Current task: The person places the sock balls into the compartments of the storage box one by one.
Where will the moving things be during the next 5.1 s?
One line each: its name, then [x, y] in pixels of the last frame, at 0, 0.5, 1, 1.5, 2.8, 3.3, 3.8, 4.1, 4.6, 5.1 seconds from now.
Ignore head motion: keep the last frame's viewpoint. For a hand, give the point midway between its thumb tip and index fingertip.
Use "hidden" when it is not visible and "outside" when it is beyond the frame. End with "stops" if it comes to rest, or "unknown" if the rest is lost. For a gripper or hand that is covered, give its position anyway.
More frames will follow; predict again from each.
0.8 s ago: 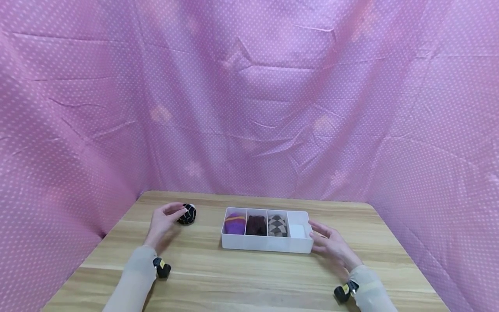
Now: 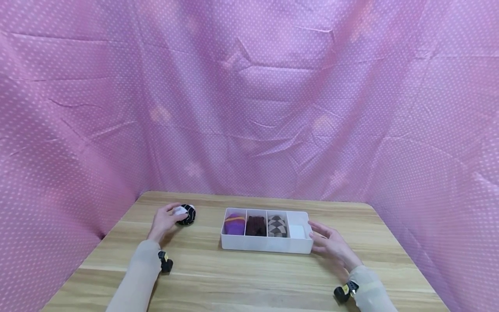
black and white sock ball: [186, 214] [187, 215] [190, 216] [191, 219] [203, 206] [219, 205] [233, 206] [241, 206] [252, 207] [264, 209]
left hand: [181, 209] [187, 209] [191, 214] [192, 215] [205, 206] [220, 204] [234, 206] [242, 206] [254, 207] [266, 209]

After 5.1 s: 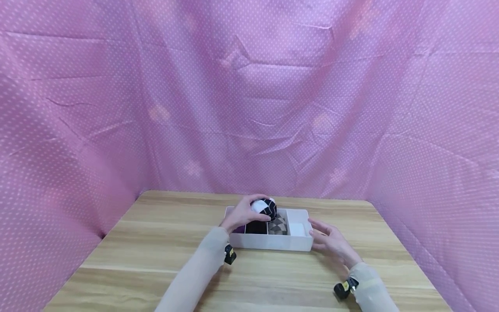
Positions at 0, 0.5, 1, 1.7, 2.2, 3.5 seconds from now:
black and white sock ball: [265, 209] [278, 212] [290, 216] [298, 217] [298, 224] [300, 231]
left hand: [267, 209] [280, 212] [291, 215] [298, 216] [299, 218] [267, 212]

